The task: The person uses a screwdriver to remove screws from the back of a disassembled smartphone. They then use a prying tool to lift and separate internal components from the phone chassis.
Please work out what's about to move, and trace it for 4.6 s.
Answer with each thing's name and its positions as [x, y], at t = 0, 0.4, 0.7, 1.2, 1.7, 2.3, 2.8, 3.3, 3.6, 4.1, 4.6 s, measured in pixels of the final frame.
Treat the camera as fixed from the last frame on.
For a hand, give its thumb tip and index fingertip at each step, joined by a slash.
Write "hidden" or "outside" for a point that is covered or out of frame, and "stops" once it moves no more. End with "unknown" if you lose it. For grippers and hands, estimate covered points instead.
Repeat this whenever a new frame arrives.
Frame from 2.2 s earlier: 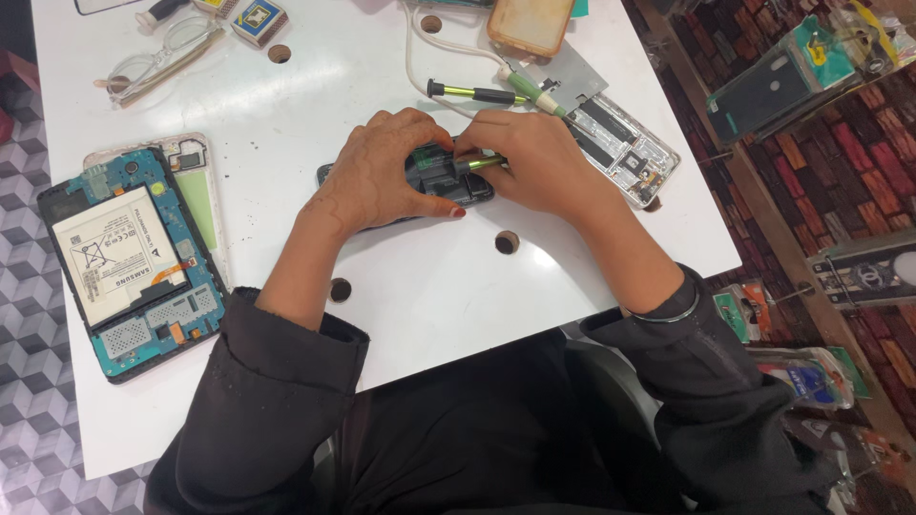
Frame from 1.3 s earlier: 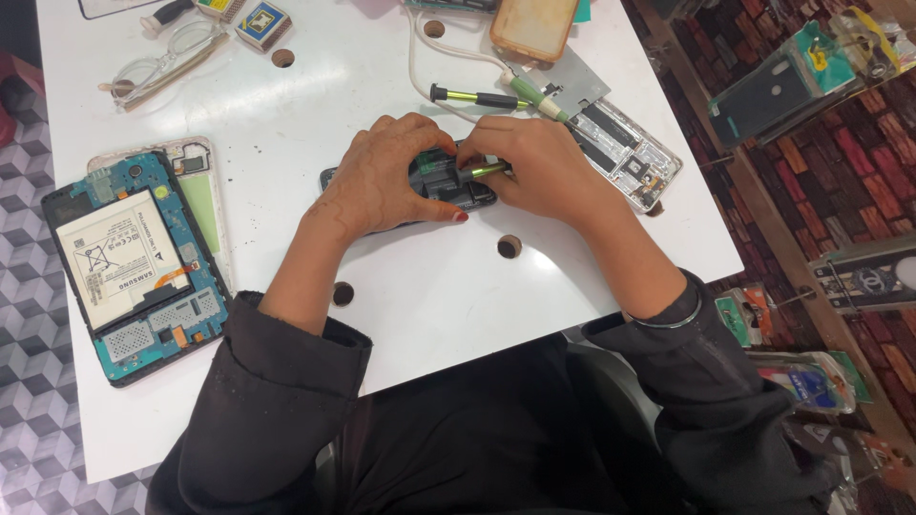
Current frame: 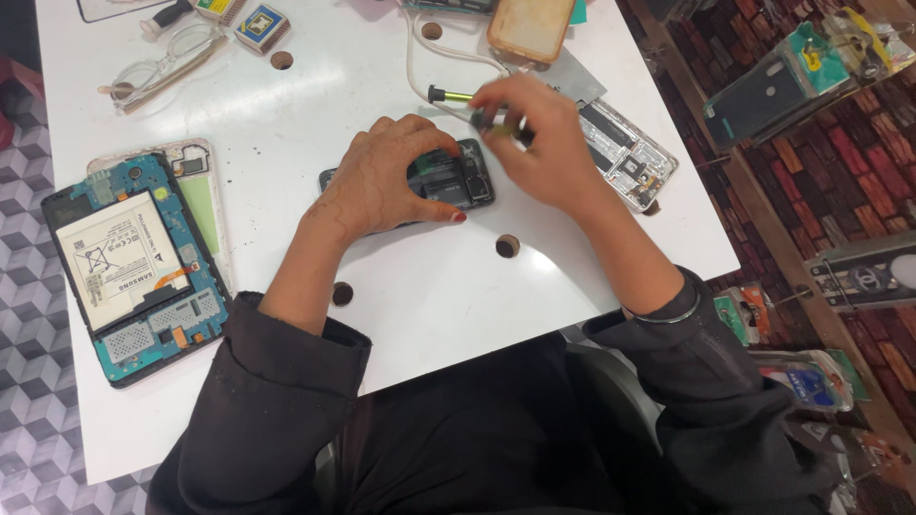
green and black precision screwdriver: [508, 129] [538, 79] [540, 81] [529, 71] [523, 82] [526, 81] [505, 104] [497, 110] [496, 110] [484, 125] [489, 122]
left hand: [456, 228]/[452, 163] [460, 220]/[466, 176] [462, 217]/[466, 178] [460, 214]/[463, 187] [461, 215]/[470, 180] [463, 218]/[465, 177] stops
right hand: [491, 132]/[480, 107] [547, 72]/[515, 76] [528, 73]/[542, 55] [508, 92]/[570, 14] [502, 103]/[562, 28] [503, 103]/[563, 28] [484, 121]/[531, 47] [479, 131]/[516, 48] [480, 132]/[516, 48] [471, 147]/[487, 82] [478, 136]/[505, 74]

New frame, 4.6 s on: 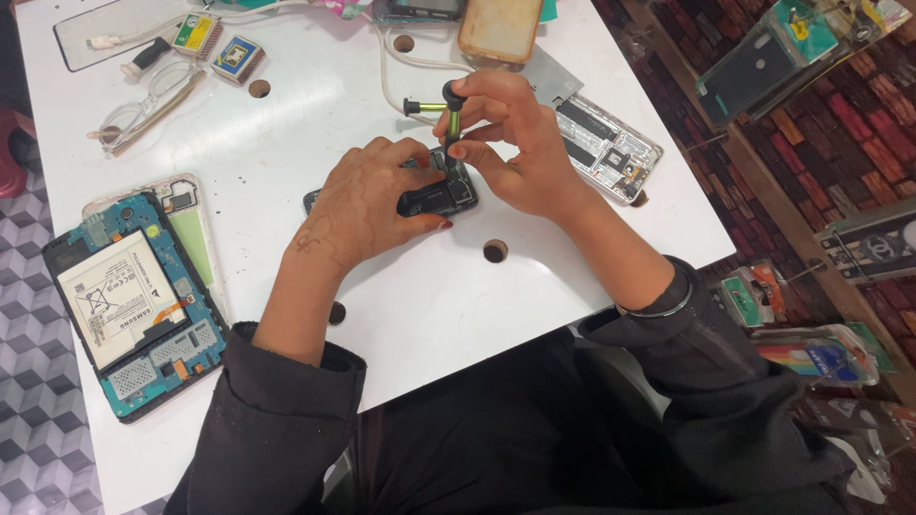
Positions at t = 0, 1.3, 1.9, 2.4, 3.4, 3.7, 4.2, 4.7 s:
left hand: [444, 229]/[440, 187] [443, 227]/[439, 186] [444, 230]/[441, 189] [443, 231]/[441, 189] [456, 186]/[446, 150] [434, 186]/[429, 145] [419, 187]/[432, 146] [420, 189]/[438, 145]
right hand: [447, 147]/[462, 84] [441, 159]/[456, 98] [443, 171]/[460, 109] [449, 154]/[455, 107] [447, 158]/[463, 98] [445, 156]/[458, 97] [453, 158]/[461, 95] [445, 163]/[451, 96]

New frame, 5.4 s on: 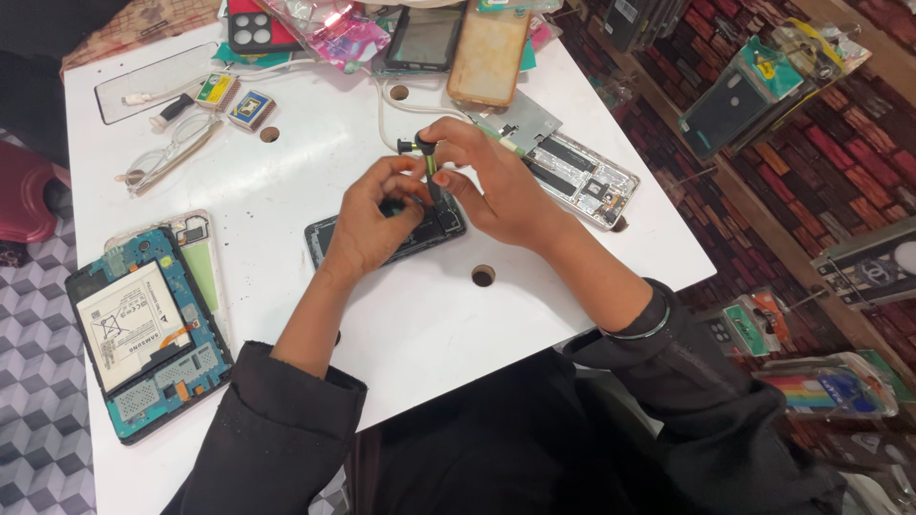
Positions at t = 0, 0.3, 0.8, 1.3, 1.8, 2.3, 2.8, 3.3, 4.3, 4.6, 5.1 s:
green and black precision screwdriver: [431, 172] [430, 172] [434, 170] [438, 167] [438, 167] [432, 166] [432, 158] [437, 161] [452, 173] stops
left hand: [419, 210]/[422, 167] [395, 183]/[369, 138] [360, 161]/[349, 140] [366, 165]/[361, 143] [369, 165]/[365, 144] [368, 166]/[366, 145] [372, 166]/[368, 144] [395, 176]/[388, 153] [443, 201]/[439, 185] [459, 205]/[445, 186] [464, 204]/[449, 193]
right hand: [439, 178]/[436, 139] [427, 196]/[431, 145] [437, 184]/[439, 141] [427, 187]/[438, 139] [421, 194]/[438, 131] [426, 197]/[437, 134] [422, 190]/[436, 124] [423, 194]/[433, 122] [454, 169]/[465, 132] [465, 156]/[468, 132] [455, 161]/[472, 132]

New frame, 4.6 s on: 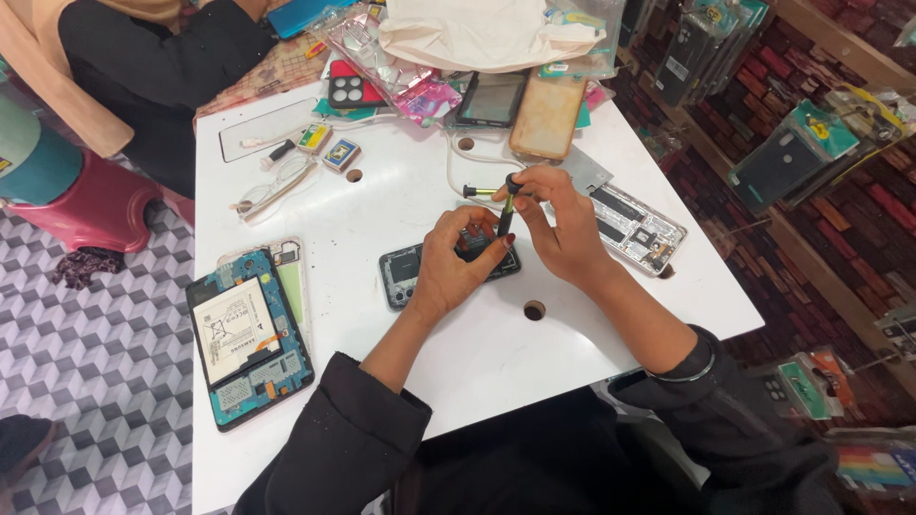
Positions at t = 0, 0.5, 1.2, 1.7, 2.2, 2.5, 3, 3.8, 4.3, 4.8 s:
green and black precision screwdriver: [507, 213] [507, 214] [501, 207] [504, 209] [492, 204] [489, 201] [490, 200] [483, 205] stops
left hand: [509, 242]/[497, 224] [513, 240]/[499, 231] [498, 242]/[496, 228] [498, 251]/[497, 238] [446, 229]/[447, 216] [330, 219]/[311, 220] [296, 253]/[292, 241] [309, 249]/[306, 236] [320, 246]/[322, 236] [312, 243]/[322, 235]
right hand: [517, 199]/[522, 178] [509, 202]/[525, 178] [498, 220]/[510, 171] [494, 223]/[519, 178] [487, 231]/[495, 170] [482, 228]/[492, 167] [482, 228]/[496, 163] [478, 232]/[484, 172] stops

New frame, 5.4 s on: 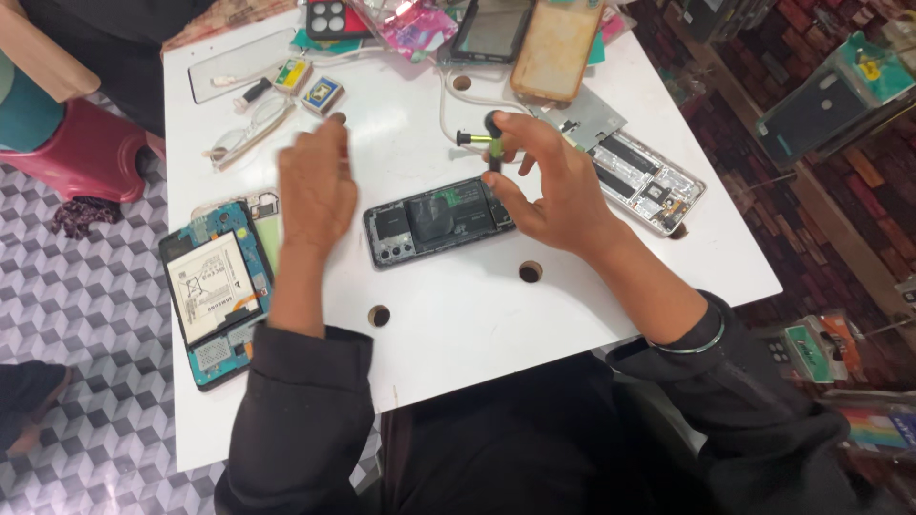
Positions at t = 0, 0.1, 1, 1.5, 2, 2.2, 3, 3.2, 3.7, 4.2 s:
green and black precision screwdriver: [495, 153] [506, 153] [510, 196] [513, 194] [509, 185] [506, 183] [507, 181] [511, 184] [520, 166] [530, 178]
left hand: [339, 164]/[346, 147] [380, 164]/[385, 151] [489, 193]/[488, 195] [495, 202]/[494, 197] [483, 184]/[490, 191] [481, 184]/[489, 188] [482, 186]/[486, 188] [481, 183]/[487, 187] [467, 177]/[465, 170] [495, 249]/[479, 192]
right hand: [485, 175]/[503, 117] [496, 171]/[512, 118] [509, 198]/[494, 182] [506, 200]/[489, 180] [497, 189]/[490, 171] [497, 186]/[492, 172] [486, 188]/[488, 174] [489, 185]/[491, 175] [498, 173]/[500, 159] [525, 190]/[510, 176]

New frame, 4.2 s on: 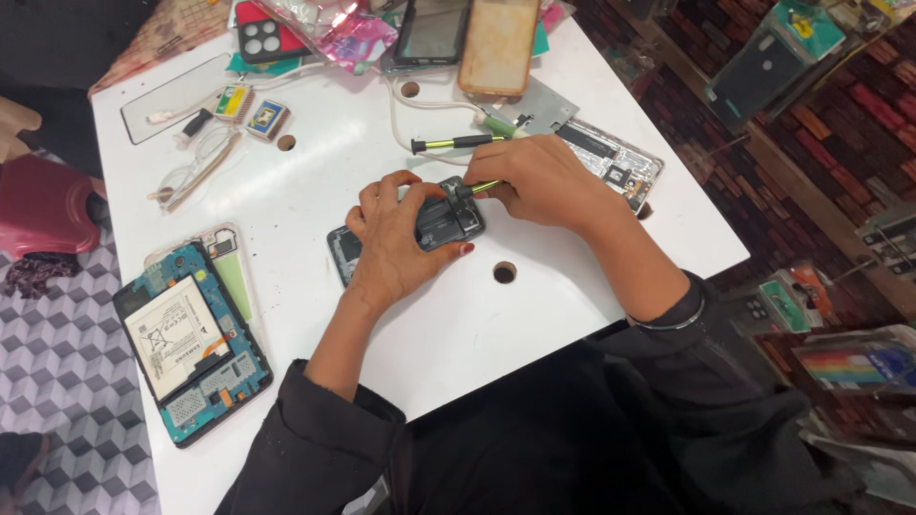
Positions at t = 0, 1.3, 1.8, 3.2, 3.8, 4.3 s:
green and black precision screwdriver: [494, 183] [490, 171] [414, 236] [372, 237] [368, 266] [366, 268]
left hand: [469, 257]/[446, 202] [363, 216]/[338, 229] [366, 219]/[343, 228] [341, 203]/[341, 220] [332, 205]/[338, 221] [333, 203]/[341, 223]
right hand: [490, 195]/[473, 183] [480, 174]/[469, 169] [405, 249]/[390, 238] [359, 264]/[353, 252] [368, 282]/[353, 272] [368, 282]/[352, 275]

